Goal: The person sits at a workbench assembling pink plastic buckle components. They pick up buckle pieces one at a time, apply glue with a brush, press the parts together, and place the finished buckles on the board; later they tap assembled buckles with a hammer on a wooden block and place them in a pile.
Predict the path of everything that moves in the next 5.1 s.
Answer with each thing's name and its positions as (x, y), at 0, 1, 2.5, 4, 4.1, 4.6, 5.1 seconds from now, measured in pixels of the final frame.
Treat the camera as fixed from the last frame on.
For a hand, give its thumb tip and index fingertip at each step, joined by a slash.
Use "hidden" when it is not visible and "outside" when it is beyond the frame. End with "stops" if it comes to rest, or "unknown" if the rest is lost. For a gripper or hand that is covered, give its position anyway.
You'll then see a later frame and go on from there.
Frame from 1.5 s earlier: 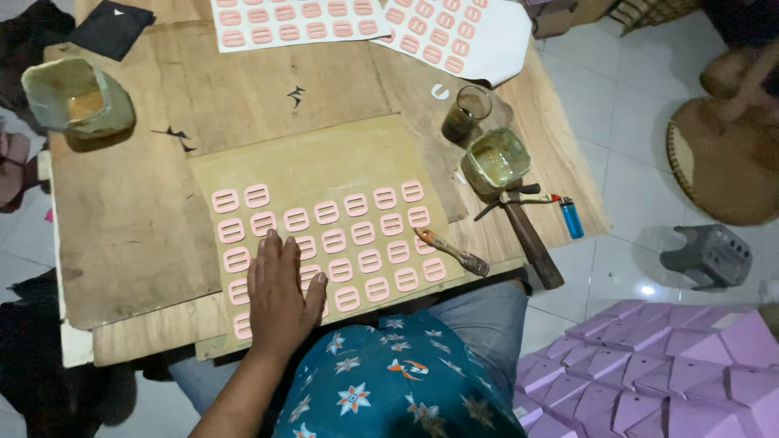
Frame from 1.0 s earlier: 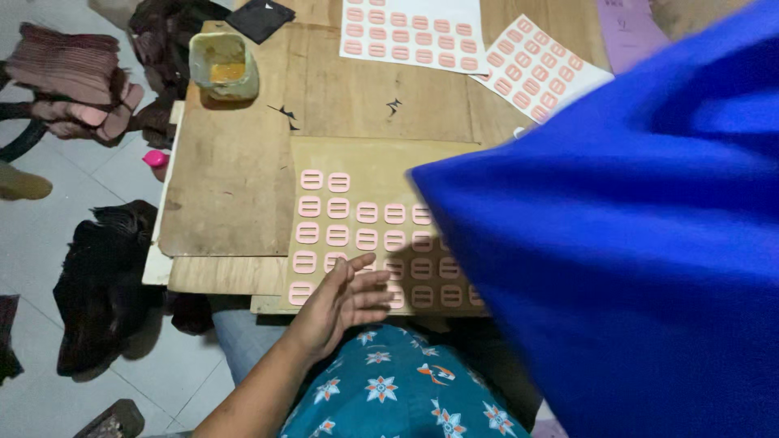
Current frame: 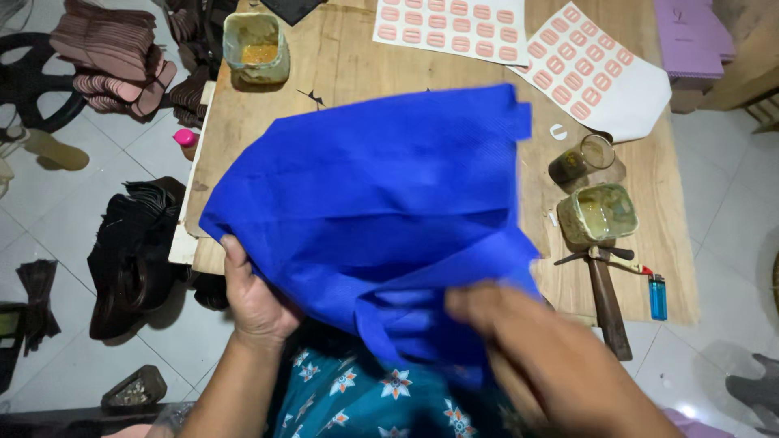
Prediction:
blue fabric tote bag: (377, 219) (296, 217) (312, 229) (307, 226) (336, 229) (296, 222) (292, 218)
bunch of pink buckles: hidden hidden hidden hidden (397, 208) (438, 245) (448, 258)
left hand: (221, 238)/(281, 200) (183, 247)/(223, 200) (203, 228)/(240, 200) (388, 192)/(390, 164) (371, 198)/(365, 174) (253, 172)/(248, 167) (261, 172)/(252, 174)
right hand: (495, 345)/(464, 307) (370, 215)/(375, 187) (339, 249)/(328, 215) (371, 249)/(370, 236) (390, 233)/(391, 224) (440, 236)/(444, 225) (460, 228)/(454, 214)

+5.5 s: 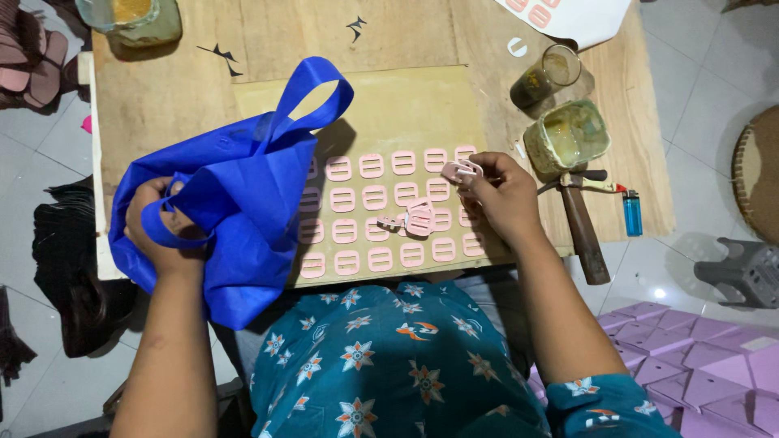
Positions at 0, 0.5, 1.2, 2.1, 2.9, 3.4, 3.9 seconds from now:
bunch of pink buckles: (419, 218) (419, 218) (420, 219) (424, 202) (482, 173) stops
white buckle piece: hidden hidden (411, 219) (411, 219) (417, 212) (419, 213) (458, 181)
right hand: (469, 178)/(473, 162) (483, 182)/(489, 170) (414, 242)/(422, 208) (429, 224)/(431, 203) (418, 228)/(422, 203) (419, 229)/(426, 197) (446, 202)/(458, 177)

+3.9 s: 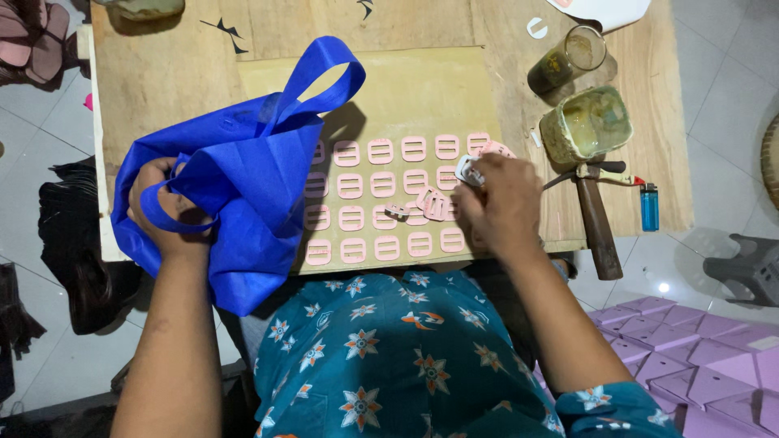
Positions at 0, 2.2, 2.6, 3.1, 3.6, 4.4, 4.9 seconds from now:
blue fabric tote bag: (231, 197) (292, 263) (513, 320) outside hidden hidden hidden
right hand: (457, 193)/(470, 167) (395, 375)/(377, 217) (675, 390)/(699, 278) outside unknown

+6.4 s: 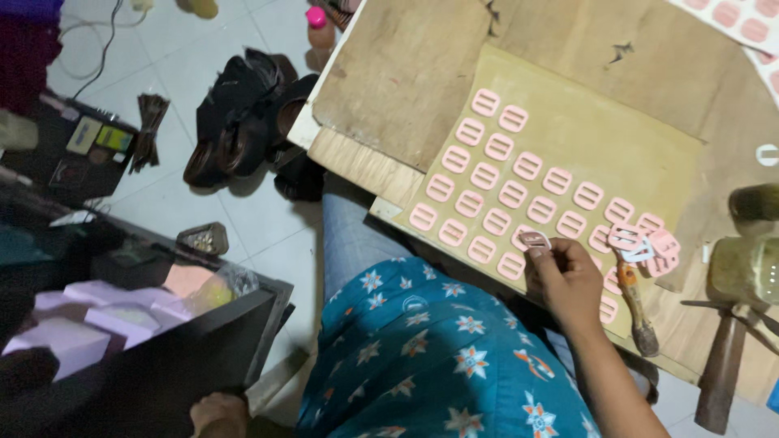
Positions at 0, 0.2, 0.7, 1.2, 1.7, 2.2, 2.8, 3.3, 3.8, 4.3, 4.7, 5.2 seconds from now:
long wooden plank: (278, 380) (287, 370) (288, 297) (214, 125) (493, 195) (500, 178) (520, 162) (516, 159) (512, 159) (519, 168) (515, 175) (511, 179)
hammer with wooden handle: (723, 359) (723, 359) (723, 359) (723, 359) (723, 359) (723, 359) (714, 357) (565, 367) (556, 360) (566, 359) (551, 289) (517, 261)
glue brush with orange handle: (637, 310) (637, 310) (637, 310) (637, 310) (637, 310) (637, 310) (637, 310) (632, 312) (714, 356) stops
pink buckle: (533, 241) (532, 240) (532, 246) (553, 244) (503, 256) (453, 220) (447, 217) (446, 219) (448, 218) (456, 222) (462, 225) (462, 227)
left hand: (247, 412)/(235, 406) (266, 396)/(253, 395) (275, 311)/(291, 322) (246, 279)/(239, 250) (393, 263)/(401, 237) (400, 253)/(399, 227) (449, 242)/(460, 198) (448, 242)/(456, 201) (448, 242)/(455, 202) (446, 246)/(458, 199) (451, 243)/(456, 208) (452, 245)/(454, 209)
right hand: (536, 252)/(541, 250) (533, 253)/(538, 251) (533, 256)/(534, 257) (554, 256)/(552, 250) (518, 271)/(517, 262) (489, 235)/(489, 227) (685, 369)/(727, 373) (639, 351)/(663, 346) (566, 359)/(629, 360) (556, 381)/(579, 360) (533, 312)/(541, 274) (500, 278)/(512, 236)

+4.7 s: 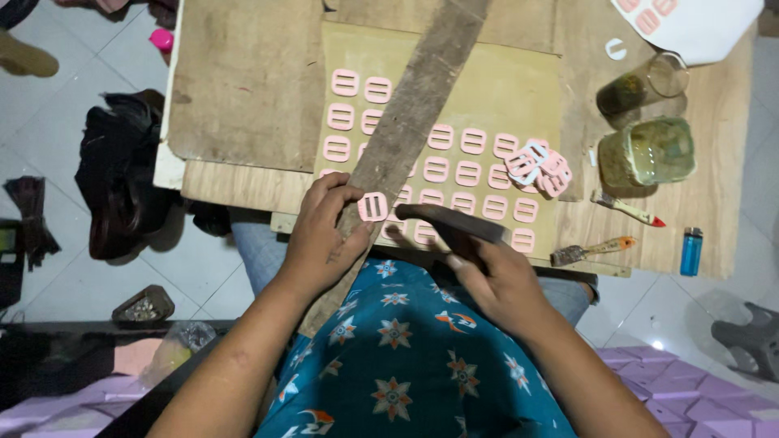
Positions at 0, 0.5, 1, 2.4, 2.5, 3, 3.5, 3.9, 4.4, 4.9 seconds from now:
hammer with wooden handle: (460, 237) (420, 225) (412, 231) (414, 218) (419, 213) (439, 213) (456, 222) (456, 222) (456, 222) (443, 215)
pink buckle: (372, 207) (373, 209) (375, 205) (364, 206) (368, 206) (389, 223) (491, 125) (502, 111) stops
pink buckle: hidden hidden hidden hidden hidden hidden hidden (515, 162) (363, 210) (370, 210)
left hand: (367, 227)/(359, 194) (370, 229)/(358, 196) (358, 234)/(347, 189) (369, 225)/(360, 191) (368, 226)/(361, 192) (386, 245)/(381, 210) (392, 256)/(376, 196) (378, 241)/(369, 192) (344, 232)/(343, 193) (377, 233)/(363, 191)
right hand: (458, 262)/(453, 226) (419, 244)/(414, 202) (426, 253)/(412, 214) (427, 239)/(421, 203) (428, 238)/(422, 201) (440, 240)/(442, 207) (495, 130)/(498, 115) (508, 169)/(526, 156) (386, 204)/(384, 189) (452, 241)/(466, 215)

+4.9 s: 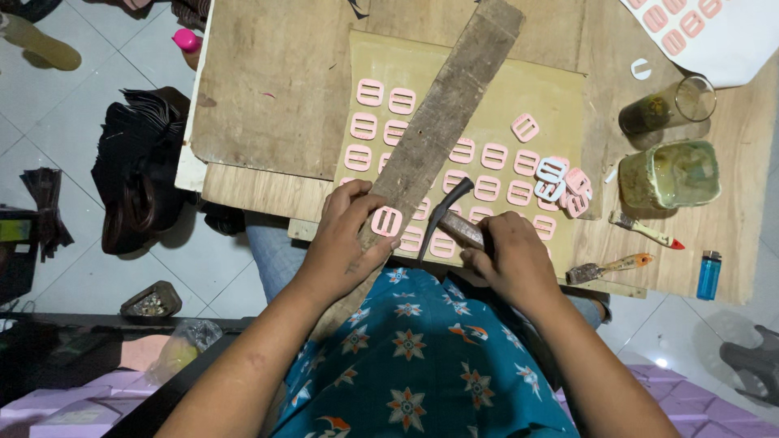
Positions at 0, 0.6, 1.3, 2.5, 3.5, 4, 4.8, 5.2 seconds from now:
hammer with wooden handle: (460, 229) (430, 244) (444, 234) (486, 235) (464, 215) (435, 241) (463, 221) (452, 220)
pink buckle: (387, 221) (387, 221) (387, 222) (521, 145) stops
pink buckle: hidden hidden hidden hidden (381, 216) (384, 217) (400, 232) (460, 183)
left hand: (393, 245)/(381, 202) (361, 235)/(357, 190) (382, 237)/(377, 201) (390, 252)/(388, 210) (383, 237)/(373, 203) (385, 237)/(376, 206) (397, 249)/(393, 220) (403, 267)/(394, 210)
right hand: (467, 255)/(481, 230) (414, 263)/(404, 230) (436, 257)/(432, 223) (525, 160)/(546, 140) (447, 237)/(453, 210) (439, 260)/(439, 234) (458, 241)/(471, 210) (468, 190)/(468, 172)

